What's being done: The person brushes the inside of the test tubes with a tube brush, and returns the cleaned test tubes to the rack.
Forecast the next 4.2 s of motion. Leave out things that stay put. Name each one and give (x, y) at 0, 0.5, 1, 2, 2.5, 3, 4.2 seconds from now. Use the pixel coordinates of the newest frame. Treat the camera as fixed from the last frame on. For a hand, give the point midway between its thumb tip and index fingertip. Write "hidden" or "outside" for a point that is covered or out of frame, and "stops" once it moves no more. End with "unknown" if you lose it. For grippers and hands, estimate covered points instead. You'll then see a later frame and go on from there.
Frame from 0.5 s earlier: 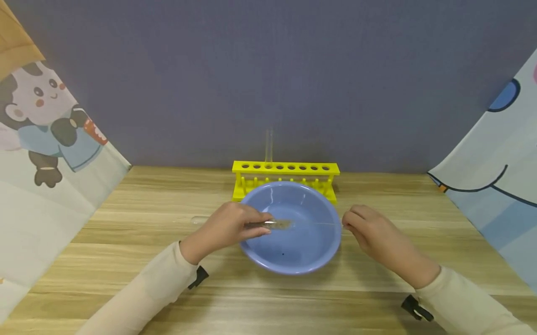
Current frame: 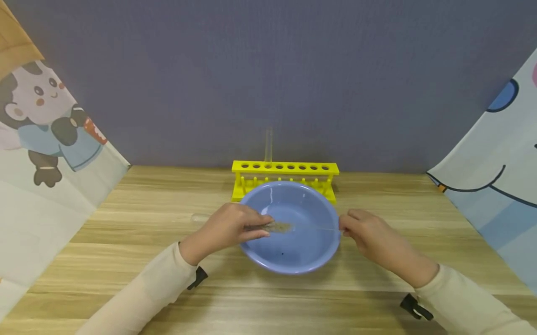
clear glass test tube: (235, 221) (234, 220) (232, 222) (242, 230) (237, 227) (231, 222) (226, 219)
wire tube brush with tan bristles: (290, 227) (293, 230) (296, 227) (301, 223) (305, 222) (308, 222) (313, 223)
left hand: (273, 233) (273, 233) (271, 232) (262, 236) (260, 232) (260, 229) (254, 226)
right hand: (345, 235) (353, 243) (359, 234) (378, 223) (378, 223) (376, 228) (380, 231)

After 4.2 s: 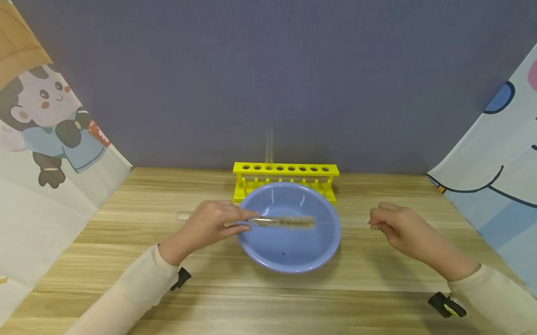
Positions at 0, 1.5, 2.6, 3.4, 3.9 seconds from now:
clear glass test tube: (227, 219) (216, 223) (218, 211) (225, 184) (233, 157)
wire tube brush with tan bristles: (314, 222) (330, 215) (307, 222) (304, 224) (302, 225)
left hand: (255, 226) (241, 230) (243, 206) (243, 181) (242, 147)
right hand: (379, 230) (402, 216) (363, 215) (357, 214) (354, 215)

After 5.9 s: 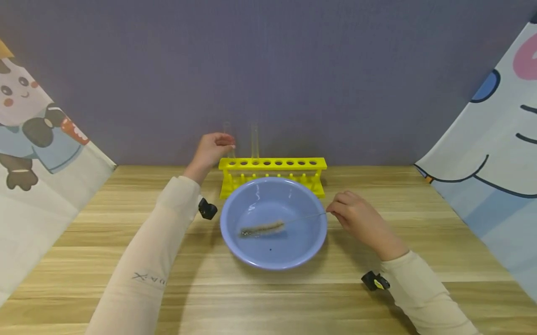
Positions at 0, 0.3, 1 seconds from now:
left hand: (235, 143) (233, 138) (243, 109)

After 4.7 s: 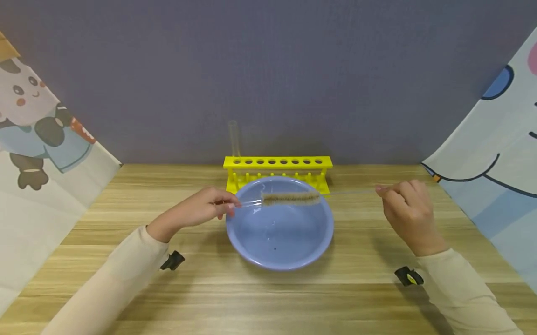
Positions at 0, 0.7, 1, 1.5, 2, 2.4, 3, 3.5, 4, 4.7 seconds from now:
wire tube brush with tan bristles: (319, 196) (317, 198) (317, 199) (316, 202) (313, 203) (310, 202) (307, 207) (305, 212) (302, 213) (298, 209)
left hand: (237, 208) (239, 208) (238, 206) (237, 205) (239, 207) (238, 205) (239, 207) (244, 210) (246, 212) (250, 211)
right hand: (386, 189) (385, 194) (385, 197) (384, 201) (378, 200) (373, 204) (369, 219) (368, 226) (364, 227) (358, 214)

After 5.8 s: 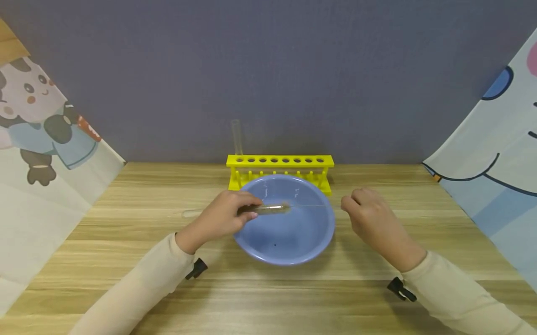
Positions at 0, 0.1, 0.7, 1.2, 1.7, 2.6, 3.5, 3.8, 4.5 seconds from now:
clear glass test tube: (232, 212) (234, 212) (239, 218) (241, 215) (246, 212) (258, 207) (265, 210) (266, 209) (262, 213)
wire tube brush with tan bristles: (290, 207) (289, 207) (281, 214) (278, 214) (275, 213) (272, 209) (269, 211) (267, 210) (265, 213)
left hand: (262, 212) (262, 212) (266, 221) (271, 217) (277, 215) (287, 214) (294, 217) stops
right hand: (356, 208) (356, 209) (350, 212) (345, 213) (340, 215) (329, 220) stops

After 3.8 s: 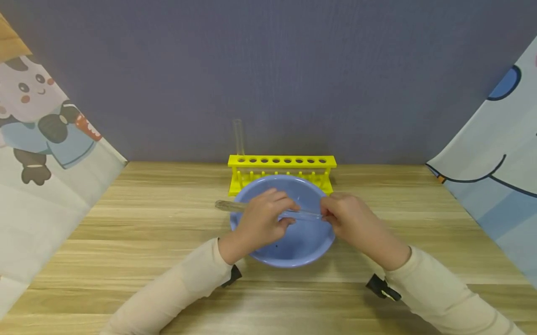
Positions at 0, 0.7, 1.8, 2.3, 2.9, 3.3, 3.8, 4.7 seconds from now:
clear glass test tube: (268, 210) (264, 214) (258, 221) (255, 221) (251, 216) (248, 215) (239, 213) (230, 212)
wire tube brush with tan bristles: (269, 211) (267, 215) (273, 219) (275, 219) (280, 217) (286, 217) (290, 216) (301, 211)
left hand: (299, 218) (296, 219) (284, 225) (286, 225) (283, 223) (278, 222) (271, 220) (260, 217)
right hand: (328, 220) (330, 220) (342, 218) (343, 218) (343, 218) (347, 222) (350, 223) (362, 216)

